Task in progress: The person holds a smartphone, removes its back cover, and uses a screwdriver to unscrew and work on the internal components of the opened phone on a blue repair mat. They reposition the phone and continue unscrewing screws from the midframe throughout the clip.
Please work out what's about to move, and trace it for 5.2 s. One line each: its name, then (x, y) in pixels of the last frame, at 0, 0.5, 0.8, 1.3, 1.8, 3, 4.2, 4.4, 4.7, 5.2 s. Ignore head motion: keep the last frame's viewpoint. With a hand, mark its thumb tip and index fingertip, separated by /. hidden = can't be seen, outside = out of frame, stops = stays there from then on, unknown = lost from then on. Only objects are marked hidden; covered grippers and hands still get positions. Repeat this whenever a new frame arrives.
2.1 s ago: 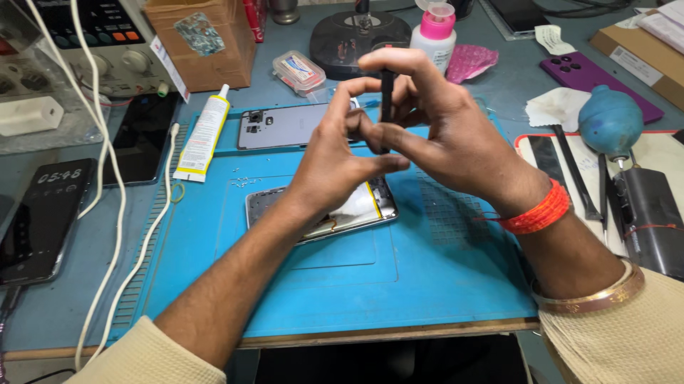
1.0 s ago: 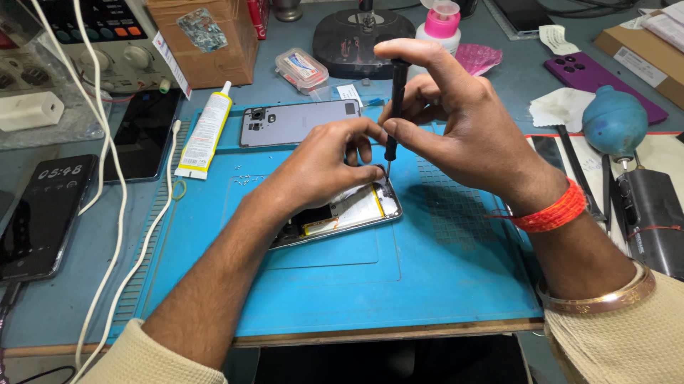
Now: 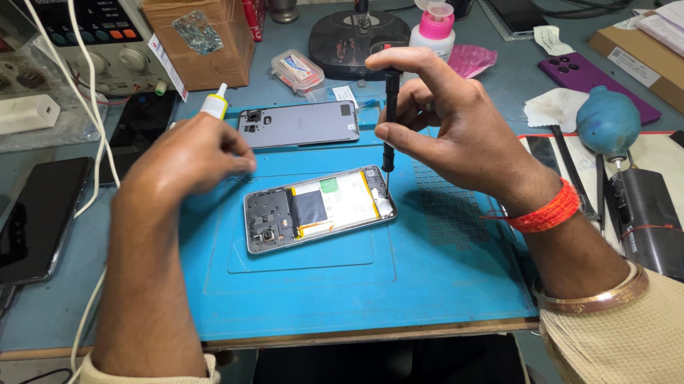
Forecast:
black precision screwdriver: (390, 128) (396, 132) (401, 132) (394, 133) (388, 132) (393, 135) (390, 149) (389, 150) (390, 151) (389, 156)
left hand: (249, 170)/(247, 161) (231, 180)/(229, 169) (350, 145)/(344, 119) (404, 175)/(383, 105) (399, 181)/(386, 98) (400, 194)/(397, 137) (271, 165)/(272, 159) (238, 171)/(242, 163) (229, 178)/(236, 169) (301, 153)/(304, 133)
right hand: (378, 134)/(372, 63) (392, 145)/(378, 83) (388, 133)/(383, 88) (391, 140)/(367, 93) (373, 142)/(360, 79) (379, 139)/(367, 76) (377, 155)/(362, 93) (377, 158)/(362, 98) (379, 162)/(364, 100) (382, 175)/(361, 120)

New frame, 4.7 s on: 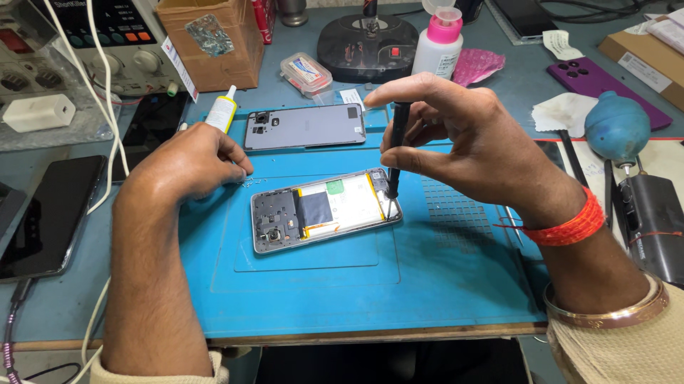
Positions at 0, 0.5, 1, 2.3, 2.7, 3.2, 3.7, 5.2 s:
black precision screwdriver: (397, 154) (395, 158) (397, 162) (389, 161) (394, 159) (395, 156) (402, 153) (413, 155)
left hand: (236, 179)/(244, 170) (308, 155)/(311, 135) (390, 203)/(416, 117) (400, 207)/(407, 133) (400, 213)/(410, 150) (406, 211)/(416, 137) (381, 224)/(378, 204) (395, 219)/(390, 196)
right hand: (385, 165)/(371, 103) (389, 177)/(368, 123) (402, 175)/(366, 130) (389, 186)/(360, 121) (389, 177)/(363, 117) (387, 165)/(367, 102) (395, 155)/(379, 91) (410, 160)/(396, 110)

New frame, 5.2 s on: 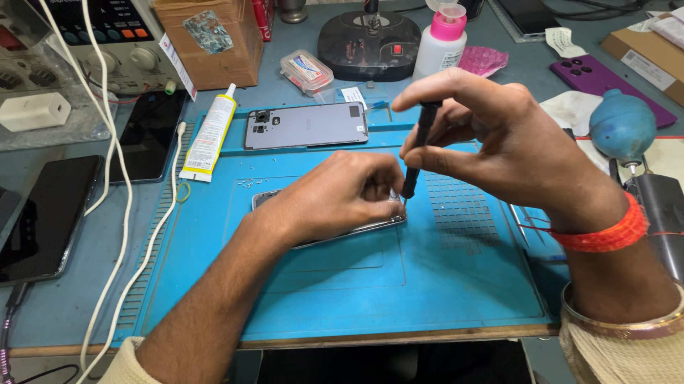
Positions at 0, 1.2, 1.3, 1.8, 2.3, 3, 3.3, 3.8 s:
left hand: (398, 218)/(392, 196) (422, 209)/(414, 125) (420, 214)/(414, 127) (411, 220)/(420, 115) (411, 211)/(427, 137) (396, 218)/(411, 166) (389, 215)/(399, 196) (396, 218)/(398, 207)
right hand: (413, 159)/(400, 109) (401, 166)/(377, 115) (408, 167)/(383, 114) (426, 170)/(392, 110) (424, 175)/(390, 103) (416, 161)/(396, 82) (418, 157)/(398, 87) (416, 156)/(401, 86)

